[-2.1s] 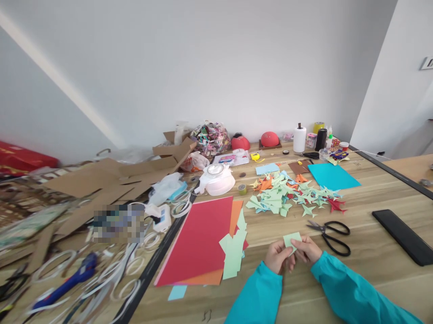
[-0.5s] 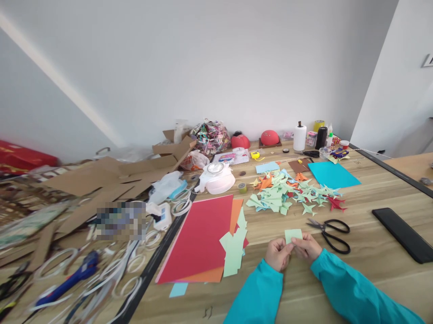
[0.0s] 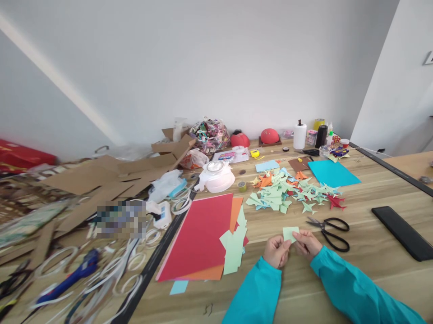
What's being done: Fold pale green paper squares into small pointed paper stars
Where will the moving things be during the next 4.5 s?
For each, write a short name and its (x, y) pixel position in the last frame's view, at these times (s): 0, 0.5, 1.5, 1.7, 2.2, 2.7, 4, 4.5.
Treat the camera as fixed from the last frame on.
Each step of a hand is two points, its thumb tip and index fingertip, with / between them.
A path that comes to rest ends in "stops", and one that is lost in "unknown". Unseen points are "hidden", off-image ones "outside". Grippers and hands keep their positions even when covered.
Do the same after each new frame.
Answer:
left hand: (290, 240)/(284, 250) (293, 243)/(295, 256) (285, 234)/(280, 246) (284, 234)/(280, 245) (285, 230)/(282, 226) (287, 232)/(285, 232) (285, 227)/(288, 226) (290, 230)/(291, 228)
right hand: (294, 232)/(304, 247) (288, 239)/(295, 256) (289, 237)/(295, 254) (289, 236)/(296, 254) (290, 231)/(291, 246) (295, 233)/(294, 227) (293, 241)/(286, 239) (290, 239)/(289, 238)

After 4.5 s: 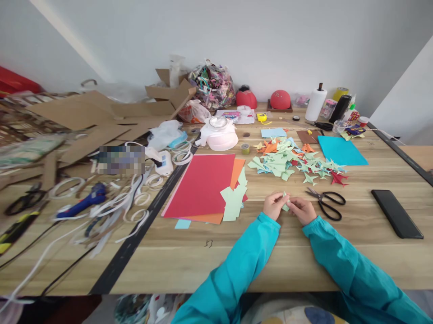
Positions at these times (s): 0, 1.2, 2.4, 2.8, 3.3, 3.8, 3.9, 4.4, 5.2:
pale green folded paper: (285, 202) (286, 207) (287, 205) (287, 209) (286, 211) (287, 211) (287, 209) (285, 209) (286, 213)
left hand: (289, 196)/(290, 195) (287, 194)/(288, 201) (293, 200)/(287, 206) (292, 199)/(285, 207) (289, 197)/(284, 207) (290, 197)/(286, 206) (294, 201)/(286, 207) (291, 199)/(283, 206) (293, 199)/(287, 208)
right hand: (287, 204)/(286, 202) (287, 205)/(287, 205) (288, 204)/(290, 208) (288, 206)/(290, 210) (288, 207)/(290, 211) (288, 207)/(291, 212) (288, 207)/(291, 212) (286, 209)/(289, 213) (287, 210)/(291, 221)

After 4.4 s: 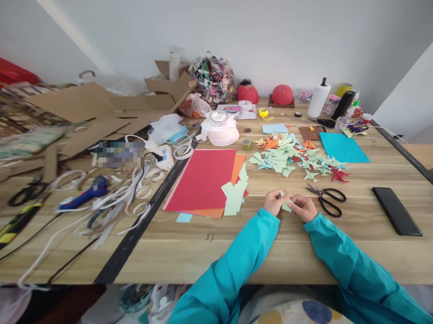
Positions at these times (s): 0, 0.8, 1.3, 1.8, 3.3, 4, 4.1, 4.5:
pale green folded paper: (286, 204) (287, 209) (287, 211) (288, 209) (295, 207) stops
left hand: (292, 195)/(284, 202) (294, 195)/(288, 203) (293, 195)/(288, 204) (295, 198)/(285, 204) (296, 200)/(292, 207) stops
right hand: (287, 205)/(290, 208) (288, 206)/(291, 216) (287, 205)/(292, 216) (288, 203)/(292, 214) (294, 196)/(295, 206) stops

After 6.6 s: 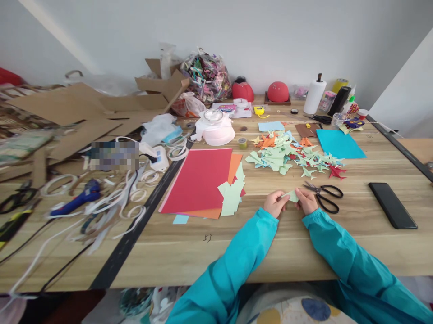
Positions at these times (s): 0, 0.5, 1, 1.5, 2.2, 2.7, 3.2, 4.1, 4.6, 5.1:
left hand: (291, 195)/(288, 202) (289, 193)/(288, 202) (287, 191)/(286, 200) (292, 196)/(290, 206) (288, 193)/(284, 192) (290, 195)/(286, 193) (288, 195)/(286, 193) (292, 196)/(288, 196) (290, 193)/(289, 198) (291, 195)/(290, 200)

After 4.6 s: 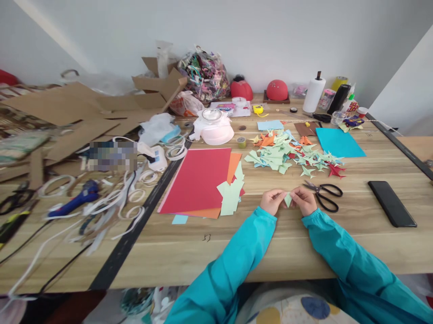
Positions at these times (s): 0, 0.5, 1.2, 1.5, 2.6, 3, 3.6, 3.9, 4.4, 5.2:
pale green folded paper: (288, 200) (289, 201) (292, 210) (295, 210) (296, 212) (295, 208) (294, 205) (293, 200) (292, 199) (287, 193)
left hand: (289, 193)/(288, 197) (290, 194)/(289, 200) (294, 203)/(293, 207) (295, 202)/(293, 207) (295, 201)/(289, 209) (294, 201)/(287, 208) (291, 196)/(288, 204) (297, 204)/(288, 194) (298, 206)/(289, 200) (287, 192)/(285, 192)
right hand: (291, 193)/(291, 197) (292, 192)/(294, 200) (288, 199)/(292, 210) (291, 195)/(292, 208) (290, 200)/(293, 211) (292, 195)/(297, 208) (295, 191)/(301, 206) (295, 189)/(300, 204) (293, 190)/(295, 204) (290, 192)/(288, 193)

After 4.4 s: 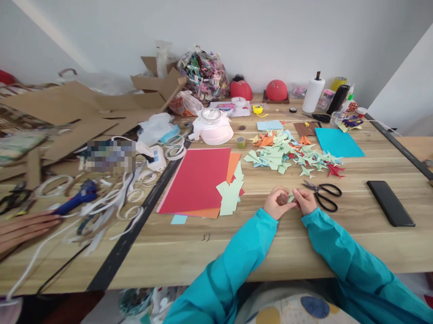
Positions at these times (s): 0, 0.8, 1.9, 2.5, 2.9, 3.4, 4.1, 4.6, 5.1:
left hand: (298, 206)/(288, 200) (287, 192)/(285, 192) (288, 195)/(287, 193) (286, 194)/(285, 190) (285, 191)/(286, 192) (292, 198)/(287, 193) (287, 193)/(286, 197) (288, 195)/(286, 197) (291, 199)/(289, 203)
right hand: (293, 190)/(295, 204) (289, 192)/(288, 193) (289, 196)/(289, 193) (291, 195)/(289, 191) (291, 194)/(290, 194) (292, 193)/(289, 192) (290, 193)/(291, 197) (291, 192)/(292, 198) (289, 195)/(293, 206)

